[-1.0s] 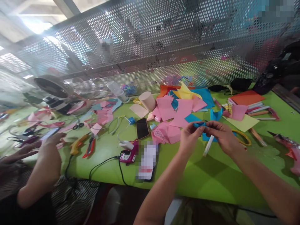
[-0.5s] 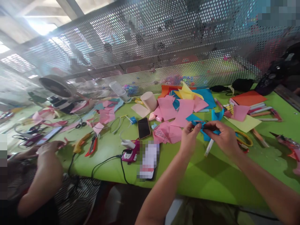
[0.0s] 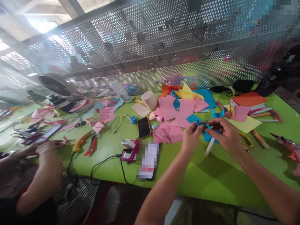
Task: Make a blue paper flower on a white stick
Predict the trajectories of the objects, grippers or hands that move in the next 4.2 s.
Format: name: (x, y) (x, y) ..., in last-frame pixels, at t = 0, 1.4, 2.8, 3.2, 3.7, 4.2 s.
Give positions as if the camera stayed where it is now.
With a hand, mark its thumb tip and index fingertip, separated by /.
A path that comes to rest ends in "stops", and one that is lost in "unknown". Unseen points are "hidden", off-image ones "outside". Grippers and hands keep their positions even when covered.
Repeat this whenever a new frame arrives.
left hand: (205, 124)/(205, 124) (204, 133)/(205, 129) (207, 132)/(207, 127) (205, 134)/(206, 127) (206, 134)/(206, 129) (205, 134)/(204, 130)

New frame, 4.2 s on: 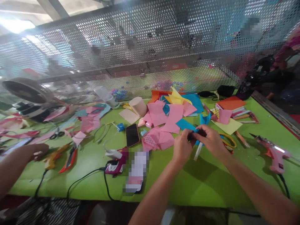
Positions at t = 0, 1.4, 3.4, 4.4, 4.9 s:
blue paper flower: (196, 133) (203, 124) (204, 129) (207, 126) (207, 127)
right hand: (193, 134)/(194, 133) (202, 126)/(209, 118) unknown

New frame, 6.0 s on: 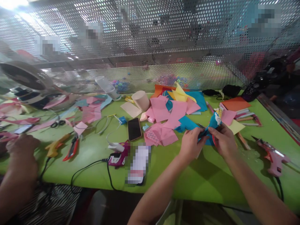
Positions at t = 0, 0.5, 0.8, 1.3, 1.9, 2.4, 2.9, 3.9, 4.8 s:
blue paper flower: (213, 123) (212, 124) (211, 125) (210, 126) (209, 126) (207, 126) (206, 125) (212, 127) (207, 125)
right hand: (208, 127)/(212, 125) (208, 128)/(211, 126) (208, 128)/(210, 124) (207, 129)/(210, 124) (206, 129)/(211, 126) (208, 130)/(208, 121) (206, 129)/(207, 130) (208, 130)/(209, 128) unknown

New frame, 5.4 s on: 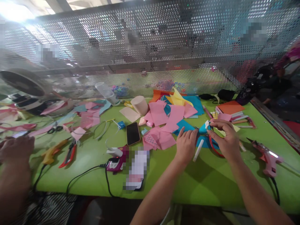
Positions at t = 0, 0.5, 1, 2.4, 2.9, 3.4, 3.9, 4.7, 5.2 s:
blue paper flower: (204, 128) (205, 129) (203, 129) (204, 133) (204, 133) (202, 132) (202, 129) (197, 124) (197, 127)
left hand: (197, 135)/(198, 131) (198, 136)/(198, 132) (198, 137)/(198, 133) (199, 140)/(202, 132) (202, 140)/(201, 137) (205, 142)/(199, 131) (199, 135)/(198, 134) (201, 134)/(196, 134) (200, 136)/(201, 135)
right hand: (209, 129)/(211, 126) (206, 132)/(210, 130) (209, 131)/(210, 126) (212, 132)/(213, 131) (214, 130)/(213, 129) (213, 130)/(212, 129) (212, 129)/(212, 129) (203, 124)/(206, 125) (203, 125)/(204, 120)

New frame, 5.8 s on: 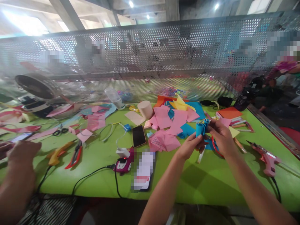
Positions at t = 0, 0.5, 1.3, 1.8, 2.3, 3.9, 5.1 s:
blue paper flower: (202, 128) (198, 131) (200, 125) (203, 126) (202, 126) (203, 130) (211, 125)
left hand: (203, 135)/(203, 140) (199, 131)/(201, 143) (203, 132)/(201, 137) (205, 134)/(201, 136) (201, 132)/(200, 137) (194, 128)/(202, 141) (177, 163)/(180, 157)
right hand: (206, 126)/(205, 121) (200, 132)/(198, 133) (203, 129)/(203, 128) (203, 130)/(204, 129) (204, 131)/(203, 128) (203, 131)/(202, 131) (211, 127)/(214, 126)

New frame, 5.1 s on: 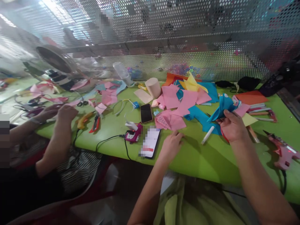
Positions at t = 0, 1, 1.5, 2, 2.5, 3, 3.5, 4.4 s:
blue paper flower: (223, 109) (222, 109) (200, 114) (209, 117) (212, 117) (213, 120) (212, 122) (208, 120)
left hand: (180, 142)/(184, 138) (186, 115)/(186, 115) (190, 110)/(190, 110) (204, 120)/(203, 119) (209, 114)/(207, 118) (211, 120)/(207, 120) (205, 123)/(208, 119) (205, 121)/(202, 125)
right hand: (223, 111)/(226, 110) (221, 112)/(223, 112) (204, 118)/(209, 113) (209, 120)/(211, 113) (214, 119)/(220, 115) (222, 117)/(220, 114) (215, 116)/(214, 116) (216, 115)/(210, 113)

